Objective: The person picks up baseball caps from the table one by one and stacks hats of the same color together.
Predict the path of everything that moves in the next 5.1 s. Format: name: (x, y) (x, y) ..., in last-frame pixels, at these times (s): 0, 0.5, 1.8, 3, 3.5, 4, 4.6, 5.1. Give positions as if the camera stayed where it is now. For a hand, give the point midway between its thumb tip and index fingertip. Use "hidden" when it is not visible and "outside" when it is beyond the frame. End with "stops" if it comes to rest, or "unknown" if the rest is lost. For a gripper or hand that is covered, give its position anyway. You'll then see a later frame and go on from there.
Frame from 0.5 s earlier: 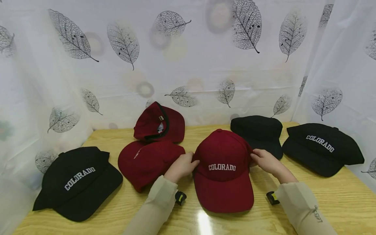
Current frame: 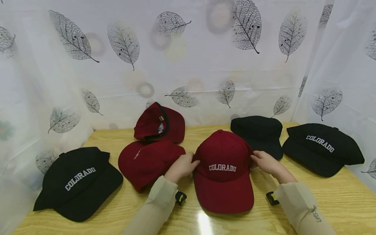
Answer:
left hand: (197, 162) (198, 162) (198, 158) (199, 160) (199, 160) (199, 159) (198, 155) (190, 151)
right hand: (249, 159) (250, 160) (252, 152) (248, 151) (250, 150) (249, 148) (248, 145) (247, 146)

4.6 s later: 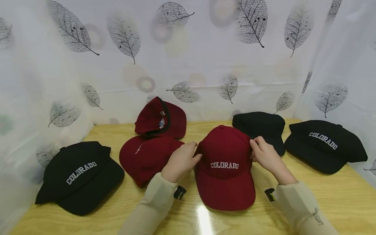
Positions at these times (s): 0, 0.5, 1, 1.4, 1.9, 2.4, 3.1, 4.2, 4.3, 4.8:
red Colorado baseball cap: (150, 158) (150, 158) (150, 158) (150, 158) (151, 156) (151, 155) (153, 152) (159, 138) stops
left hand: (199, 151) (192, 148) (176, 154) (173, 157) (171, 156) (168, 151) (164, 140) (148, 124) (148, 123) (140, 120)

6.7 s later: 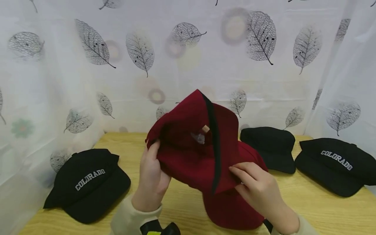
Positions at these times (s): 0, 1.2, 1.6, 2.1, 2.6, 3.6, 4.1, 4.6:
red Colorado baseball cap: (197, 144) (241, 143) (235, 151) (238, 148) (240, 142) (235, 161) (233, 168) (233, 175)
left hand: (159, 132) (203, 157) (204, 161) (205, 157) (200, 154) (212, 169) (213, 177) (212, 186)
right hand: (234, 173) (260, 174) (263, 169) (272, 158) (285, 160) (264, 170) (258, 178) (257, 185)

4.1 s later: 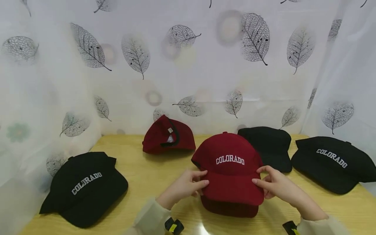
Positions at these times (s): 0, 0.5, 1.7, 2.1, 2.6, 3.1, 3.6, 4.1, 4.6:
red Colorado baseball cap: (230, 168) (230, 175) (229, 180) (229, 181) stops
left hand: (209, 178) (209, 186) (208, 188) (206, 186) (204, 186) (207, 187) (204, 188) (202, 184) (209, 189)
right hand: (255, 178) (253, 185) (255, 186) (255, 188) (254, 187) (256, 188) (256, 190) (254, 189) (250, 183)

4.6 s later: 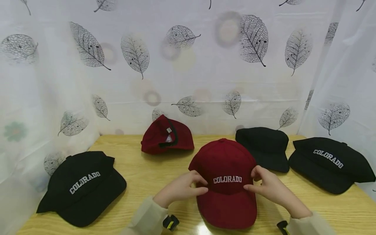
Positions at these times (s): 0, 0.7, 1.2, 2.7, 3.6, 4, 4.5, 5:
red Colorado baseball cap: (167, 136) (167, 136) (167, 136) (167, 136) (167, 136) (165, 145) (163, 150) (163, 149)
left hand: (207, 188) (206, 194) (205, 193) (183, 164) (158, 151) (154, 145) (150, 139) (147, 135)
right hand: (248, 182) (245, 189) (246, 189) (246, 176) stops

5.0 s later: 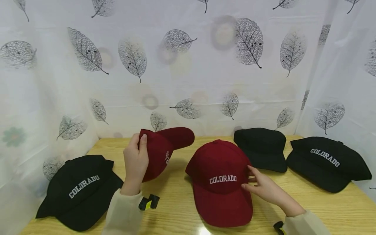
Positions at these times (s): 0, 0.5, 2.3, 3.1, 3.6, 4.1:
red Colorado baseball cap: (162, 151) (168, 151) (205, 163) (209, 170) (206, 167) (219, 154)
left hand: (146, 137) (150, 138) (175, 156) unknown
right hand: (244, 175) (250, 165) (249, 171) (246, 176) (241, 177) (251, 167)

